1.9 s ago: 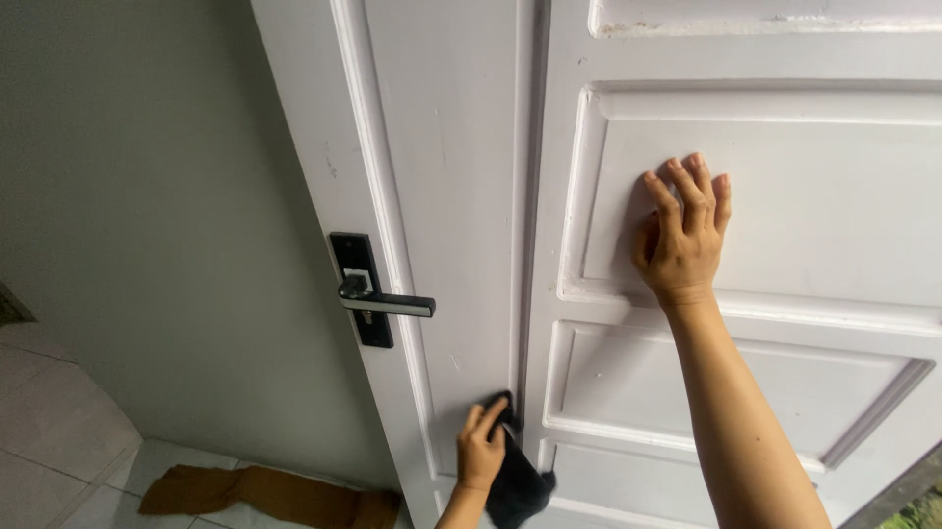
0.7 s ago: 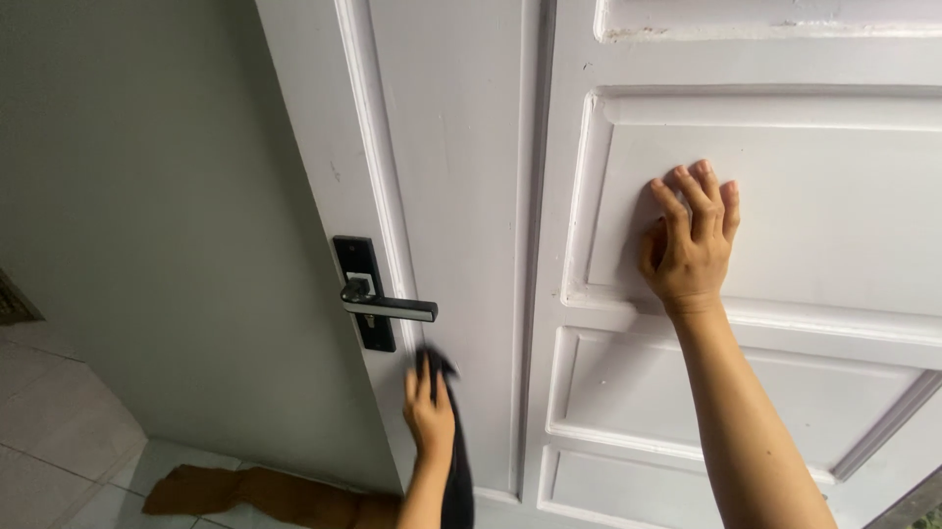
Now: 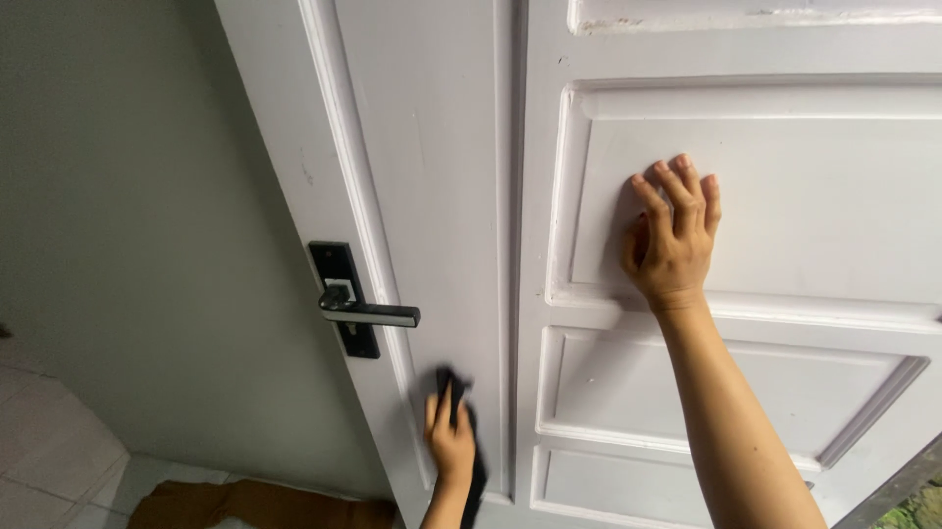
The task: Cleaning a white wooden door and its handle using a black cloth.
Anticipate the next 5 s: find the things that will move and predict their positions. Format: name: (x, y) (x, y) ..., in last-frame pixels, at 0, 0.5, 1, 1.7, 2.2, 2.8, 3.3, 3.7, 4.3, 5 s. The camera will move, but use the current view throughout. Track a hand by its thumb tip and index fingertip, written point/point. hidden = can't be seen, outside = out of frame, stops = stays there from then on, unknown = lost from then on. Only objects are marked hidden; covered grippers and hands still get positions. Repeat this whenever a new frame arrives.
black cloth: (469, 441) (515, 432) (519, 372) (511, 375) (498, 372) (483, 253) (472, 385) (478, 255) (471, 409) (438, 299)
left hand: (460, 402)/(450, 380) (513, 369)/(508, 349) (520, 297)/(518, 260) (505, 336)/(496, 312) (514, 312)/(507, 282) (497, 200)/(491, 145) (500, 361)/(495, 335) (489, 221)/(464, 184) (488, 384)/(474, 367) (446, 252)/(410, 231)

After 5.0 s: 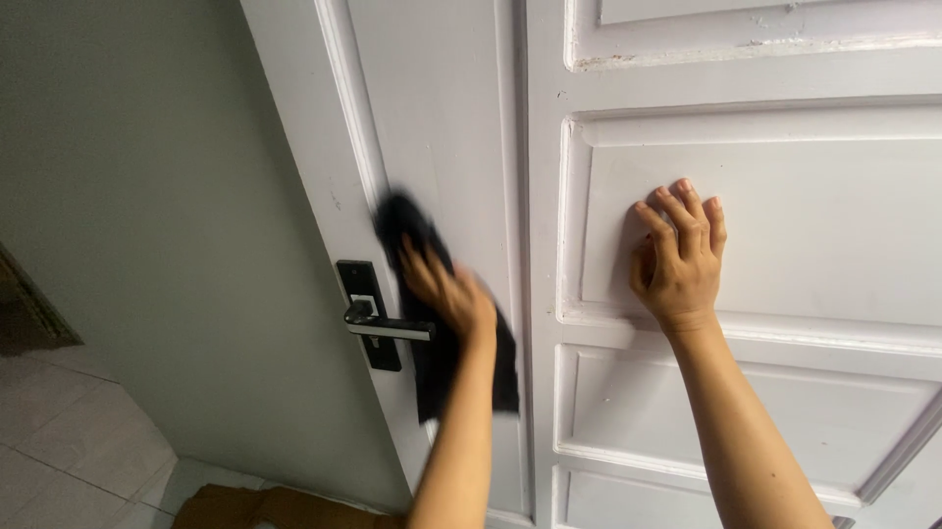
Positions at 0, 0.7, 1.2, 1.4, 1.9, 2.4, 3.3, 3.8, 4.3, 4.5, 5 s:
black cloth: (446, 309) (467, 260) (486, 393) (486, 324) (437, 124) (422, 230) (442, 287) (485, 250) (502, 202) (495, 84) (490, 135)
left hand: (454, 264)/(421, 244) (526, 217)/(511, 174) (522, 388)/(516, 362) (522, 315)/(514, 284) (473, 85)/(442, 29) (423, 161)/(381, 127) (451, 225)/(409, 196) (478, 82)/(441, 21) (511, 35)/outside (529, 9)/outside outside
right hand: (656, 240)/(643, 206) (662, 239)/(649, 202) (657, 239)/(648, 205) (659, 236)/(648, 201) (662, 236)/(651, 201) (666, 241)/(654, 208) (668, 243)/(657, 211) (669, 245)/(659, 213) (674, 247)/(665, 213) (671, 248)/(657, 215) (677, 250)/(665, 217)

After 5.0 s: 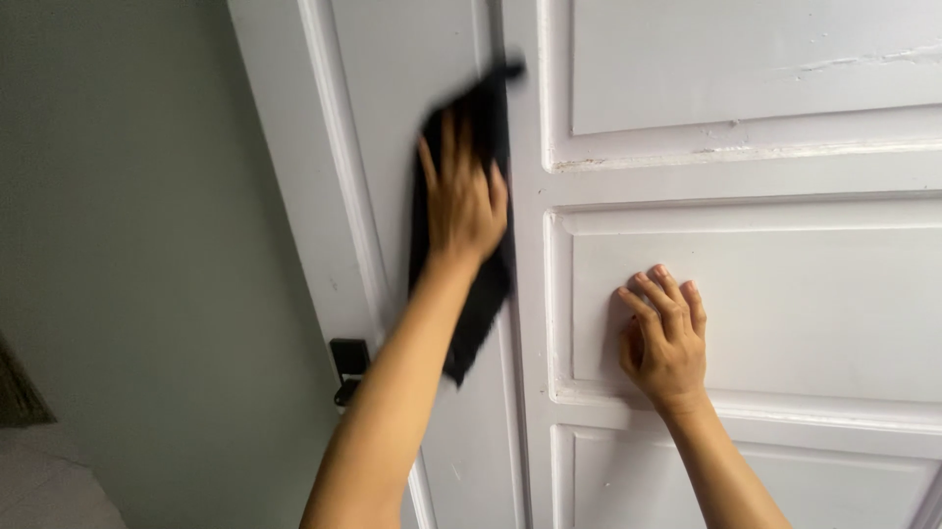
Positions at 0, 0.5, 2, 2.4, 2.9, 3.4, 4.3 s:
black cloth: (465, 220) hidden (616, 508) (509, 208) (436, 281) (393, 207) (417, 190)
right hand: (639, 320)/(624, 291) (633, 326)/(617, 295) (577, 395)/(570, 391) (492, 162)/(497, 89) (454, 304)/(424, 292) (404, 236)/(388, 209) (378, 208)/(367, 150)

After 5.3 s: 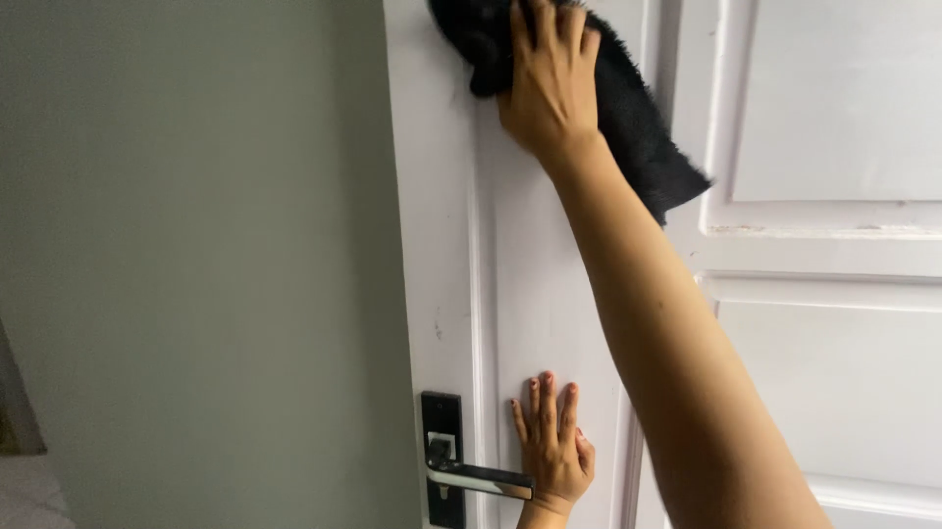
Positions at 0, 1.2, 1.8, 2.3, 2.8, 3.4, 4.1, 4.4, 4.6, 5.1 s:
black cloth: (596, 91) (667, 479) (777, 317) (921, 392) (844, 367) outside outside outside outside (915, 356)
left hand: (576, 428)/(569, 383) (588, 447)/(583, 402) (582, 451)/(582, 403) (581, 453)/(581, 404) (581, 450)/(580, 402) (580, 447)/(580, 398) stops
right hand: (520, 68)/outside (637, 430)/(649, 403) (817, 233)/(822, 169) outside (777, 287)/(762, 244) outside outside outside outside (840, 305)/(830, 259)

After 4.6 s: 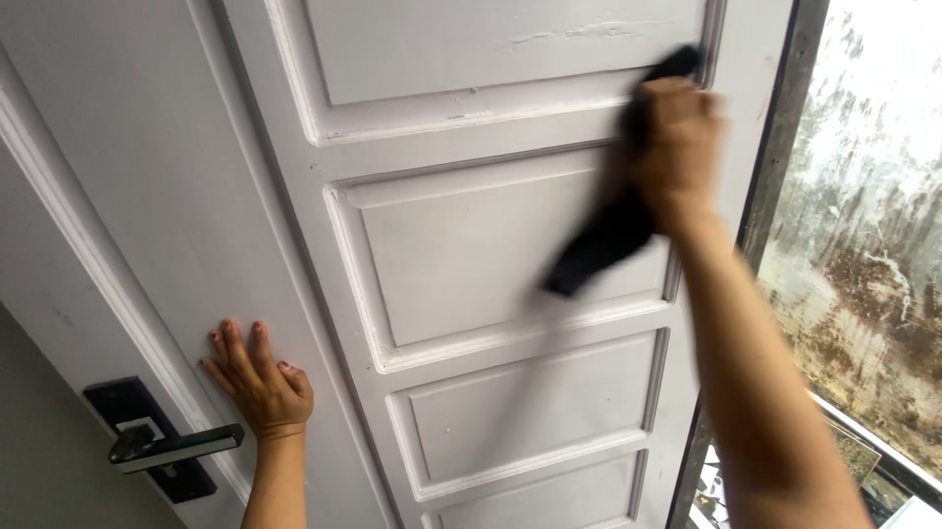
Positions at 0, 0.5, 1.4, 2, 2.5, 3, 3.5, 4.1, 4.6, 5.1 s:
black cloth: (630, 184) (480, 184) (704, 268) (712, 148) (708, 320) (779, 222) (711, 357) (706, 387) (749, 246) (705, 427)
left hand: (278, 362)/(255, 320) (279, 361)/(254, 320) (271, 362)/(246, 320) (556, 337)/(571, 297) (563, 334)/(571, 295) stops
right hand: (626, 132)/(636, 88) (430, 158)/(407, 118) (665, 253)/(666, 214) (718, 153)/(723, 95) (679, 317)/(690, 289) (770, 144)/(774, 114) (740, 301)/(736, 286) (713, 373)/(708, 346) (756, 200)/(763, 175) (714, 397)/(706, 374)

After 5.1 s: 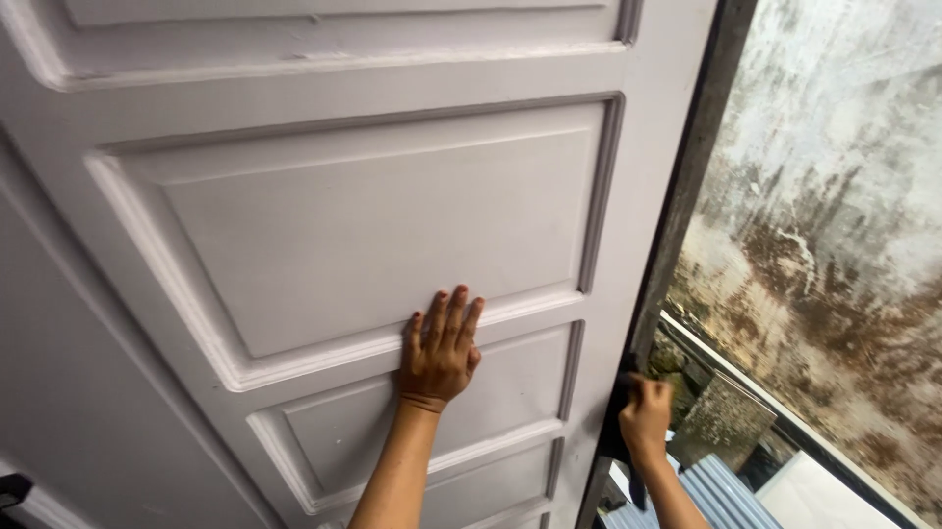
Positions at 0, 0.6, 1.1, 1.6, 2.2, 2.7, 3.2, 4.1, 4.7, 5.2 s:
black cloth: (620, 419) (573, 338) (374, 417) (495, 370) (294, 459) (541, 392) (332, 475) outside outside (505, 463)
left hand: (470, 339)/(478, 295) (417, 365)/(428, 320) (180, 430)/(144, 394) (170, 437)/(127, 403) (178, 431)/(135, 398) stops
right hand: (630, 389)/(624, 365) (578, 276)/(579, 251) (290, 419)/(281, 385) (510, 335)/(523, 306) (279, 474)/(248, 456) (480, 389)/(485, 367) (304, 501)/(300, 475) (322, 524)/(320, 488) (415, 505)/(405, 480) (459, 484)/(461, 460)

